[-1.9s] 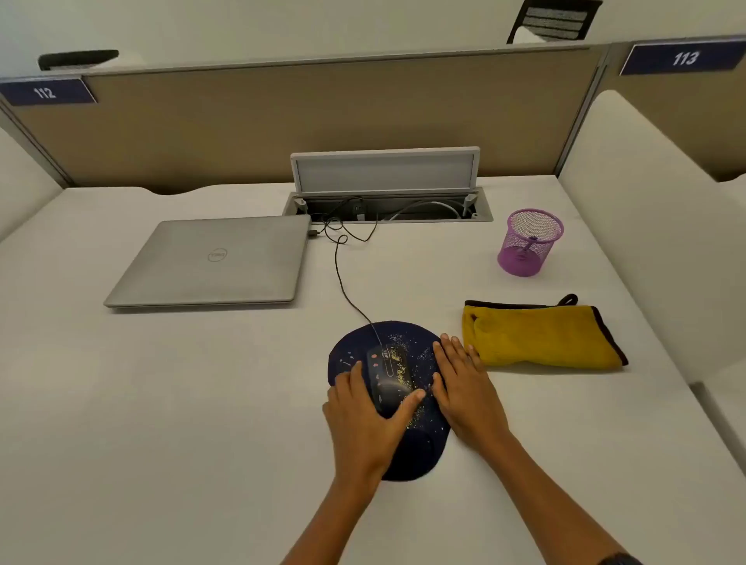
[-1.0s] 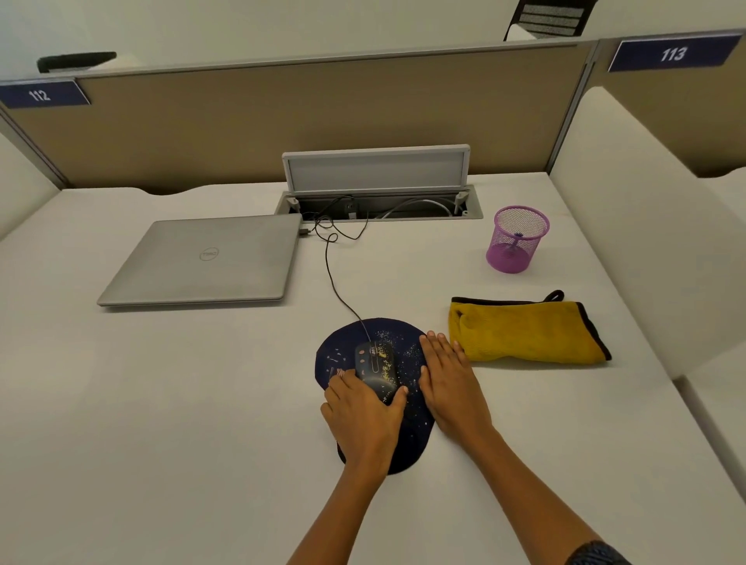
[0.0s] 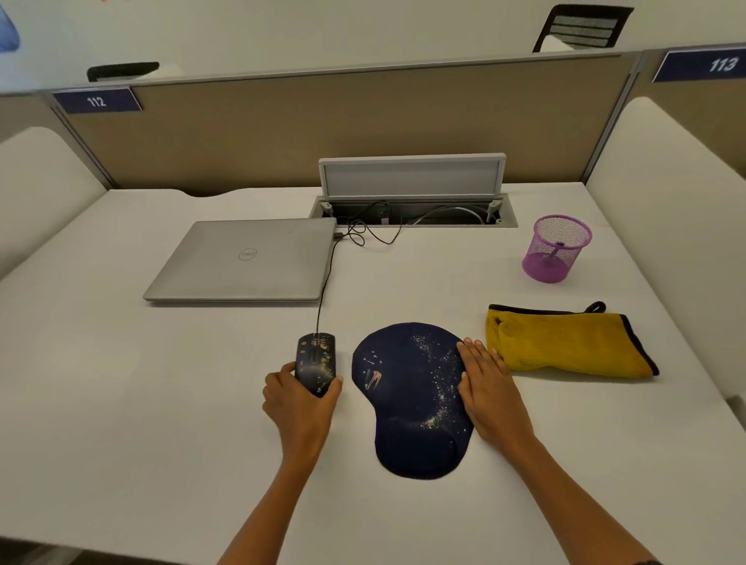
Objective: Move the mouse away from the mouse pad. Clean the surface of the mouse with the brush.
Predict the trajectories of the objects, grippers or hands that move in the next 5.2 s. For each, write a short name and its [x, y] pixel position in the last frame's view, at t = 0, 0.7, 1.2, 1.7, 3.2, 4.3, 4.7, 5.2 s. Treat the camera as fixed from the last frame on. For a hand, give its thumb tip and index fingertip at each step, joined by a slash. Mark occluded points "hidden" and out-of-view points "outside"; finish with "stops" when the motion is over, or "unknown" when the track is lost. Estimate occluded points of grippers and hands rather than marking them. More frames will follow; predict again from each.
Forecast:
black wired mouse: [315, 363] [299, 372] stops
small blue brush: [554, 252] [554, 252] [554, 252] [554, 252] [558, 233] [346, 302] [331, 317] [343, 321]
left hand: [337, 377]/[295, 365] [320, 386]/[278, 374] [365, 436]/[348, 395] [356, 403]/[345, 370] [360, 378]/[350, 354] [322, 389]/[264, 363] [322, 393]/[279, 372] [322, 395]/[278, 377]
right hand: [464, 371]/[463, 345] [464, 371]/[462, 343] [462, 367]/[465, 344] [464, 371]/[462, 361] [572, 217]/[575, 212] [347, 287]/[341, 290] [334, 310]/[327, 313] [342, 314]/[337, 316]

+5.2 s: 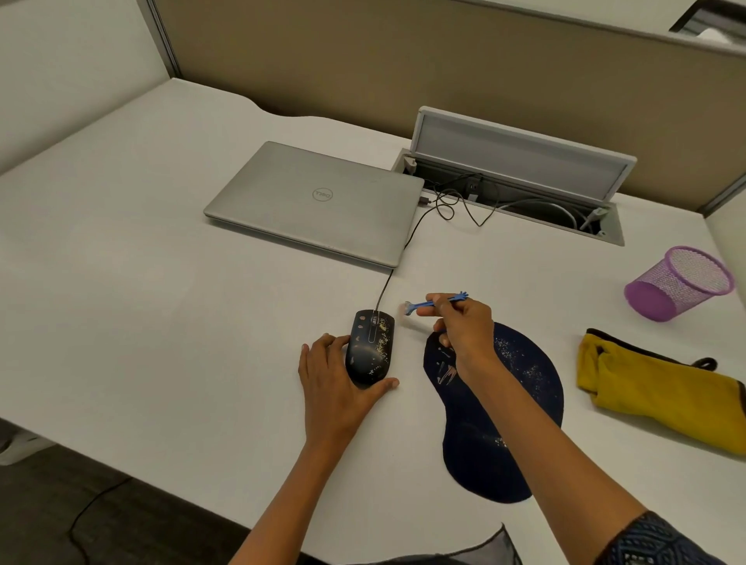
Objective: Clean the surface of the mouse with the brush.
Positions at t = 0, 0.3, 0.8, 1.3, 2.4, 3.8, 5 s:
small blue brush: [432, 303] [423, 306] [432, 302] [422, 305] [438, 313] [422, 327] [418, 336]
right hand: [435, 295]/[426, 295] [431, 298]/[422, 297] [436, 293]/[426, 293] [430, 299]/[417, 298] [441, 304]/[429, 304] [433, 318]/[421, 319] [428, 329]/[417, 327]

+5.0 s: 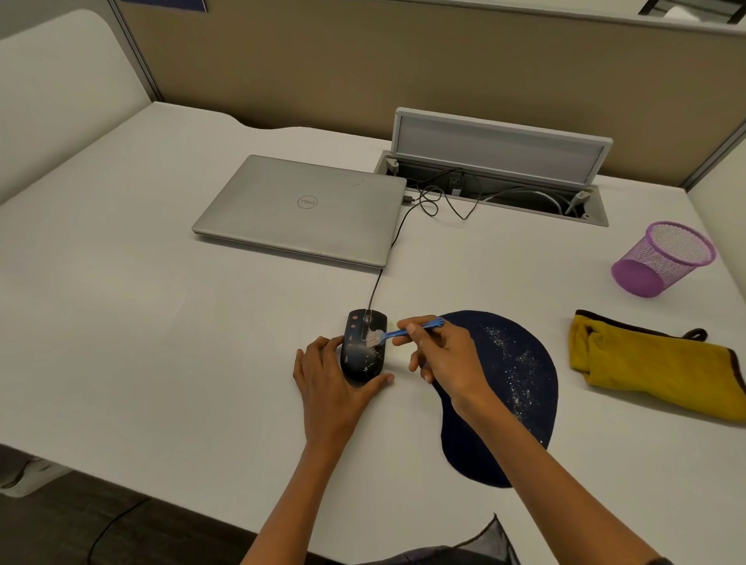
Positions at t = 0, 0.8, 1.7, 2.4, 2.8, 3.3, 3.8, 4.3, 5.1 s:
small blue brush: [406, 331] [405, 336] [406, 350] [413, 347] [429, 344] [405, 353] [399, 352] [421, 329] [400, 318]
left hand: [392, 371]/[342, 344] [394, 373]/[343, 344] [378, 381]/[341, 347] [379, 381]/[340, 347] [385, 379]/[341, 347] [393, 382]/[342, 347] [380, 372]/[341, 348] stops
right hand: [416, 324]/[405, 322] [415, 329]/[405, 329] [412, 344]/[403, 343] [412, 343]/[404, 342] [426, 339]/[420, 338] [409, 347]/[399, 346] [406, 346]/[397, 344] [424, 325]/[415, 322] [399, 319]/[395, 307]

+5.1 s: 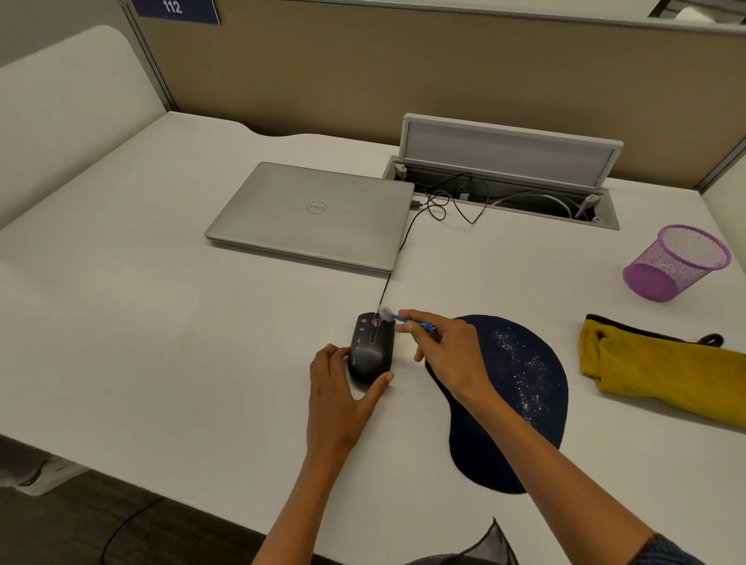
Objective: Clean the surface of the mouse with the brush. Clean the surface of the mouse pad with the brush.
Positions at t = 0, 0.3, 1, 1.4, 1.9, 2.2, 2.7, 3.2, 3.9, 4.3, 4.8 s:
small blue brush: [408, 322] [410, 318] [423, 326] [417, 329] [468, 307] [570, 313] [555, 342] [565, 332] [522, 341] [517, 337] [525, 340]
left hand: [389, 375]/[349, 350] [391, 373]/[350, 350] [392, 373]/[350, 350] [392, 373]/[349, 350] [385, 371]/[341, 338] [473, 445]/[456, 396] [512, 489]/[494, 420] [510, 486]/[489, 417] [508, 479]/[488, 418] stops
right hand: [407, 323]/[403, 311] [412, 319]/[406, 309] [423, 326]/[415, 312] [423, 332]/[415, 318] [483, 305]/[473, 298] [579, 306]/[565, 303] [564, 338]/[556, 332] [570, 330]/[563, 325] [533, 340]/[522, 332] [529, 339]/[516, 329] [537, 340]/[525, 332]

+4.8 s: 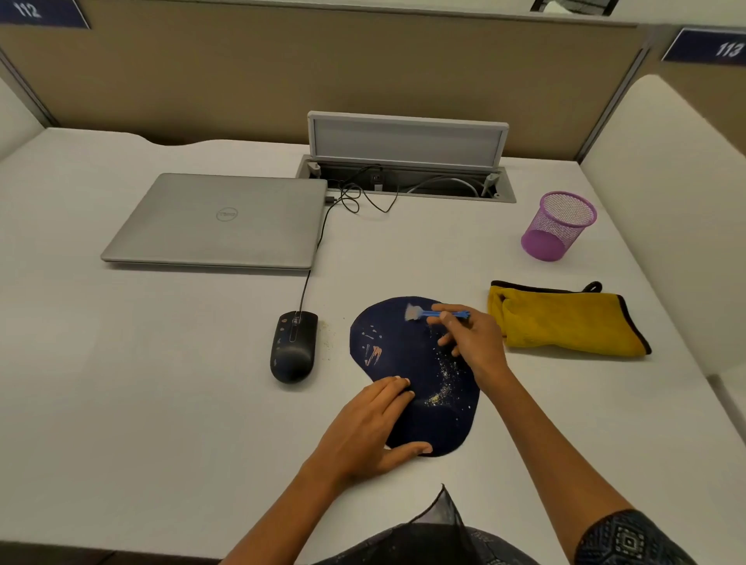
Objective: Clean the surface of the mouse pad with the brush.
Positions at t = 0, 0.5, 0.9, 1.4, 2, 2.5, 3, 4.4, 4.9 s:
small blue brush: [437, 313] [457, 299] [455, 298] [451, 309] [441, 318] [452, 312] [454, 312] [437, 313] [441, 309]
right hand: [447, 311]/[436, 306] [455, 298]/[447, 291] [456, 298]/[448, 292] [462, 307]/[452, 304] [450, 314]/[438, 314] [465, 306]/[455, 306] [459, 303]/[451, 305] [443, 303]/[433, 307] [451, 301]/[442, 301]

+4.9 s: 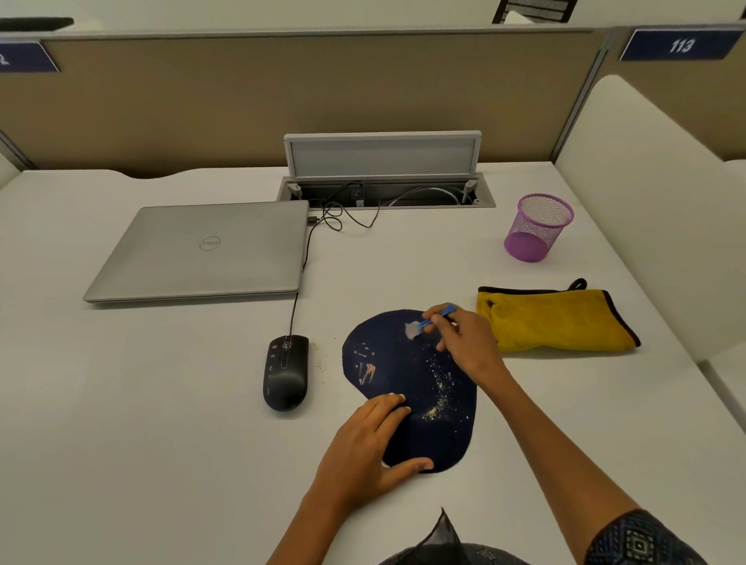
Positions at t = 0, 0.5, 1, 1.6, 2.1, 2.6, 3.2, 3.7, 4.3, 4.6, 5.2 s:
small blue brush: [430, 320] [443, 314] [464, 308] [451, 320] [449, 326] [466, 324] [440, 340] [441, 342] [474, 346] [445, 346] [466, 338]
right hand: [440, 312]/[430, 312] [448, 310]/[442, 309] [464, 305]/[458, 307] [456, 315]/[445, 318] [455, 317]/[444, 322] [464, 317]/[456, 326] [448, 326]/[439, 337] [442, 332]/[434, 343] [474, 334]/[476, 355] [449, 338]/[440, 344] [474, 328]/[466, 336]

